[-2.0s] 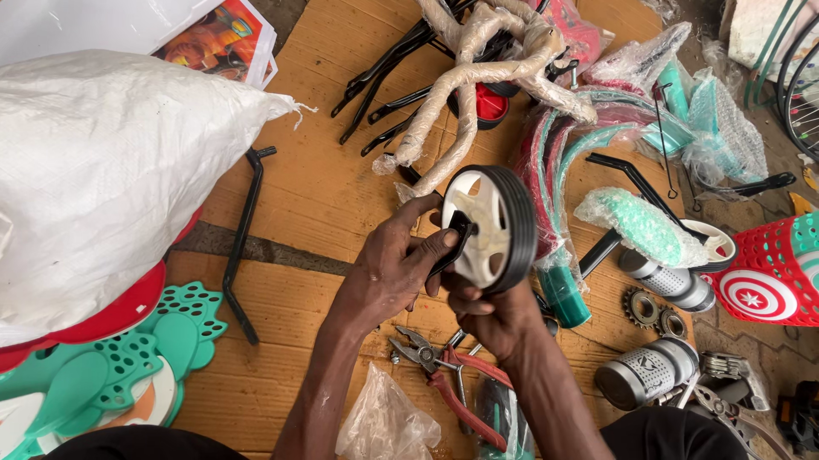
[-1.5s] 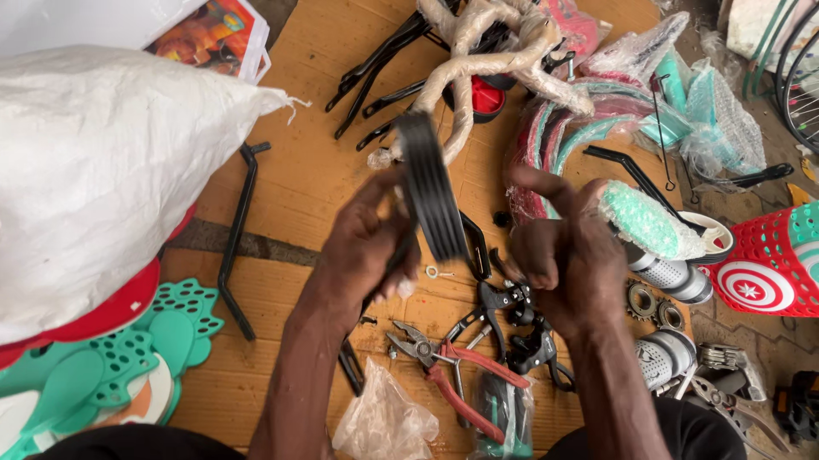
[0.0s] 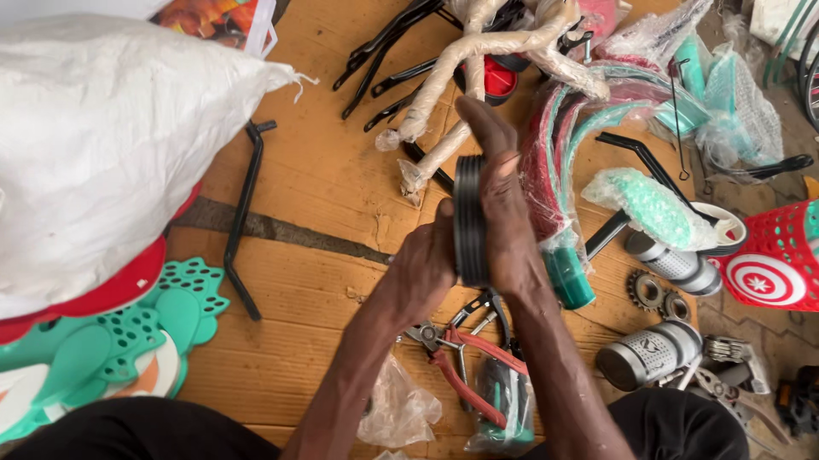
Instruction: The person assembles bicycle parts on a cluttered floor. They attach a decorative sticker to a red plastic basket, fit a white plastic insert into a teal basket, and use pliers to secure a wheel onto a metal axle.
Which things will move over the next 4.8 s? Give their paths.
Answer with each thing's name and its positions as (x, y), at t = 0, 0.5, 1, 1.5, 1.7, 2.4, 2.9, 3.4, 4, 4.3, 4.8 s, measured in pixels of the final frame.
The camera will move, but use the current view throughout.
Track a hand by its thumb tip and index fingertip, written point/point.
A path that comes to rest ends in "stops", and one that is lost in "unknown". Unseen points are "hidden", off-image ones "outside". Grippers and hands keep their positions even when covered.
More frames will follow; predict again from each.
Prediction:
white training wheel with black tyre: (471, 221) (412, 166) (415, 168) (362, 124) (404, 134) (436, 180) (419, 149) (431, 180) (431, 180) (430, 176) (389, 142)
black metal wheel bracket with axle: hidden (366, 341) (356, 349) (367, 269) (360, 262) (327, 222) hidden hidden hidden hidden hidden
small metal washer: hidden (482, 171) (438, 165) (387, 124) hidden hidden hidden hidden hidden hidden hidden
thin metal cotter pin: (453, 262) (453, 262) (453, 262) (465, 241) (471, 231) (500, 180) (439, 191) (464, 173) (458, 186) (455, 186) (413, 154)
left hand: (444, 203)/(467, 246) (405, 187)/(396, 246) (387, 164)/(408, 232) (357, 161)/(385, 172) (372, 162)/(400, 157) (409, 183)/(432, 183) (387, 142)/(401, 158) (396, 159)/(417, 177) (396, 158)/(420, 178) (391, 156)/(418, 174) (397, 161)/(385, 128)
right hand: (548, 155)/(513, 98) (490, 174)/(492, 160) (437, 187)/(439, 175) (470, 259)/(464, 254) (469, 270)/(465, 264) (514, 180)/(516, 163) (460, 189)/(466, 176) (490, 169)/(496, 155) (479, 180)/(482, 167) (465, 194)/(464, 176) (431, 202)/(427, 161)

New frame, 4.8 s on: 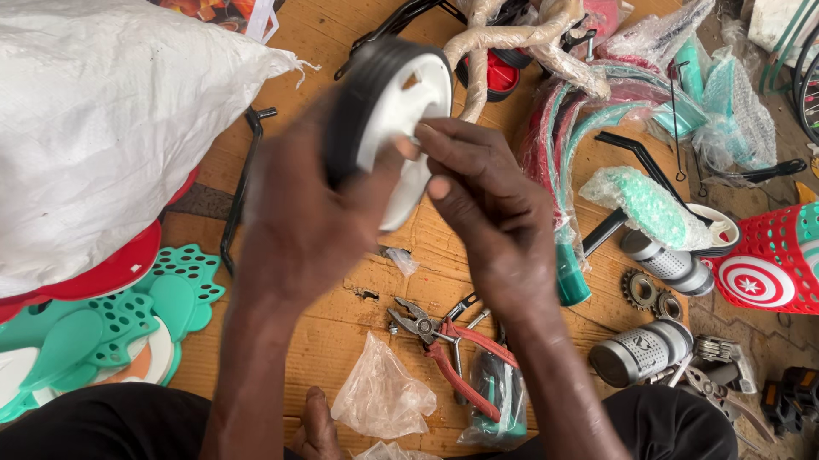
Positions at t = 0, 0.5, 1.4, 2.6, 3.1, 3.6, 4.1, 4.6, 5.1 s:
white training wheel with black tyre: (390, 128) (340, 102) (349, 97) (350, 98) (349, 97) (514, 141) (553, 189) (394, 90) (329, 92)
black metal wheel bracket with axle: hidden hidden hidden hidden hidden (415, 141) (405, 190) hidden hidden
red-handled pliers: (450, 344) (443, 345) (477, 284) (434, 259) (430, 297) (400, 311) stops
small metal washer: hidden hidden hidden (361, 116) (361, 116) hidden hidden hidden (343, 101)
thin metal cotter pin: (415, 142) (356, 131) hidden (360, 128) (363, 123) hidden hidden hidden hidden
left hand: (398, 147)/(387, 115) (341, 103)/(284, 41) (378, 155)/(372, 99) (349, 149)/(355, 76) (364, 137)/(249, 36) (480, 251)/(467, 123) (514, 282)/(513, 146) (400, 149)/(367, 64) (348, 136)/(342, 90)
right hand: (431, 191)/(428, 149) (436, 368)/(452, 304) (501, 326)/(469, 287) (488, 276)/(417, 251) (424, 322)/(442, 278) (566, 158)/(516, 147) (642, 202)/(584, 171) (476, 155)/(446, 103) (410, 361)/(421, 290)

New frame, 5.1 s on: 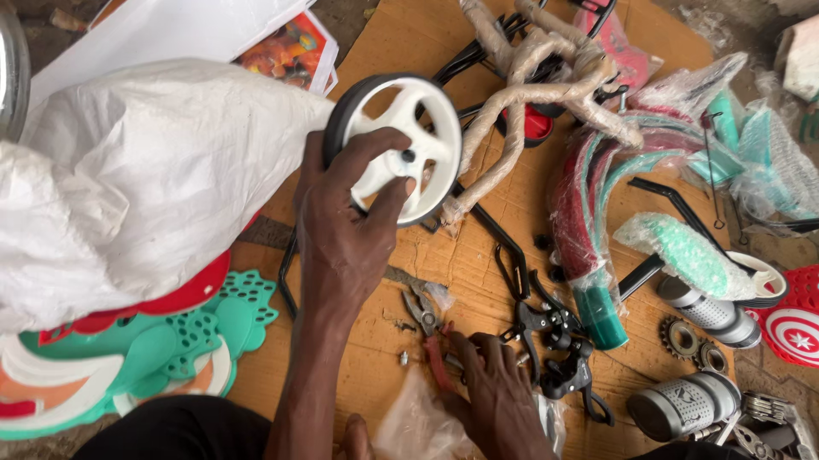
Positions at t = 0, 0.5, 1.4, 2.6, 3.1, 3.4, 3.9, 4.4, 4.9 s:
white training wheel with black tyre: (395, 148) (364, 129) (435, 138) (444, 151) (411, 145) (407, 152) (421, 154) (432, 166) (430, 204)
red-handled pliers: (435, 345) (449, 345) (510, 262) (517, 245) (501, 284) (481, 295) (497, 291) (512, 264) (536, 288)
small metal washer: (407, 156) (379, 141) hidden hidden (422, 162) (416, 173) (430, 177) (445, 181) (435, 223)
thin metal cotter pin: hidden hidden hidden hidden (425, 166) (418, 178) (429, 190) (448, 182) (437, 224)
left hand: (407, 185)/(407, 148) (393, 180)/(386, 127) (437, 203)/(451, 151) (434, 197)/(460, 127) (427, 197)/(423, 118) (412, 205)/(418, 130) (428, 213)/(443, 142) (434, 211)/(365, 125) (358, 177)/(369, 219)
right hand: (445, 397)/(456, 327) (455, 366)/(462, 354) (521, 308)/(535, 222) (546, 263)/(477, 238) (525, 319)/(490, 280) (536, 325)/(452, 305) (542, 305)/(466, 306) (513, 306)/(513, 274) (554, 339)/(554, 276)

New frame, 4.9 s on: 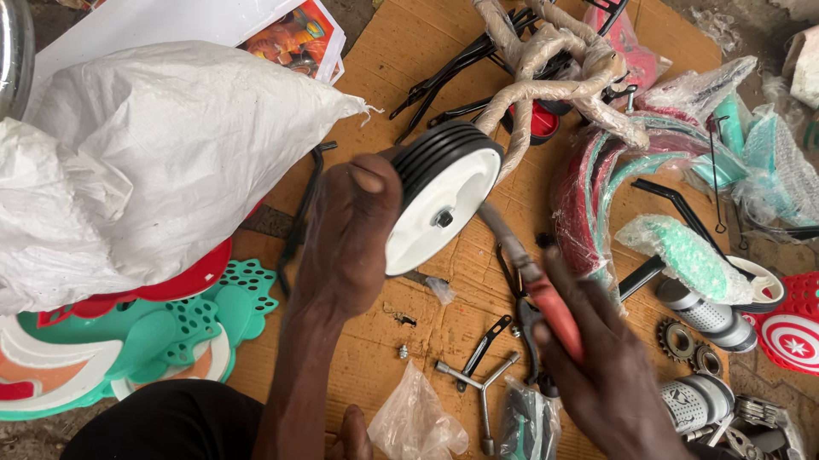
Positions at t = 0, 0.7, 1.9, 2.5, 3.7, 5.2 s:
white training wheel with black tyre: (438, 199) (492, 222) (457, 190) (381, 165) (404, 176) (418, 174)
black metal wheel bracket with axle: hidden (328, 250) (319, 249) (381, 281) (376, 306) (386, 308)
red-handled pliers: (537, 286) (563, 347) (513, 325) (500, 330) stops
small metal washer: (442, 218) hidden (462, 204) (392, 170) (412, 177) (427, 177)
thin metal cotter pin: (444, 220) hidden (463, 205) (394, 171) (414, 179) (429, 178)
plastic-wrapped red and teal mudguards: (590, 187) (590, 187) (590, 187) (590, 187) (598, 165) (603, 171)
left hand: (366, 169)/(374, 212) (491, 217)/(476, 244) (404, 176)/(420, 218) (274, 134)/(340, 108) (306, 138)/(361, 115) (340, 141)/(377, 116)
right hand: (554, 338)/(557, 275) (617, 386)/(568, 351) (506, 357)/(518, 310) (556, 307)/(543, 296) (543, 247)/(551, 231) (561, 269)/(564, 243)

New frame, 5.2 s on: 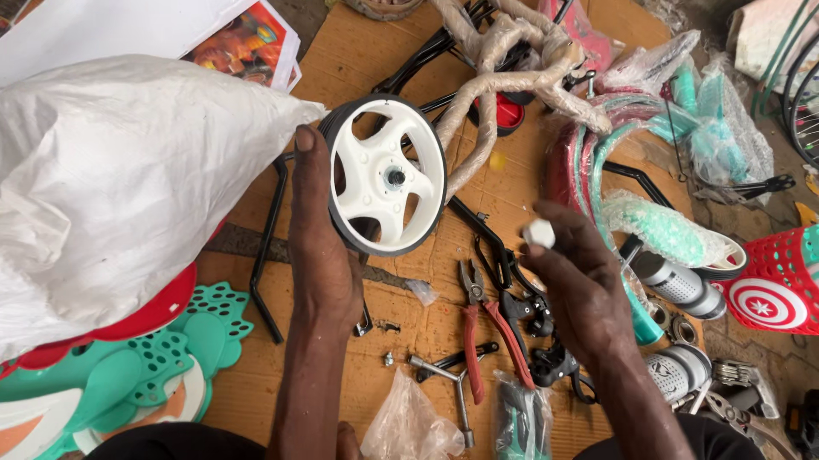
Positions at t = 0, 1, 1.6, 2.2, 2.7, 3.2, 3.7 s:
white training wheel with black tyre: (384, 175) (431, 185) (443, 187) (497, 232) (414, 209) (539, 194) (450, 291)
black metal wheel bracket with axle: (365, 317) hidden hidden hidden (457, 319) (604, 272) (534, 357)
small white hub cap: (539, 234) (460, 185) (466, 192) (513, 235) (410, 208) (515, 195) (426, 298)
left hand: (297, 148)/(336, 118) (402, 154)/(432, 137) (414, 166)/(441, 136) (447, 196)/(483, 220) (340, 188)/(397, 167) (152, 180)/(260, 116) (326, 177)/(388, 139)
right hand: (537, 257)/(538, 230) (466, 210)/(464, 174) (474, 221)/(474, 182) (647, 87)/(581, 36) (467, 322)/(448, 303) (599, 301)/(598, 265) (526, 368)/(508, 333)

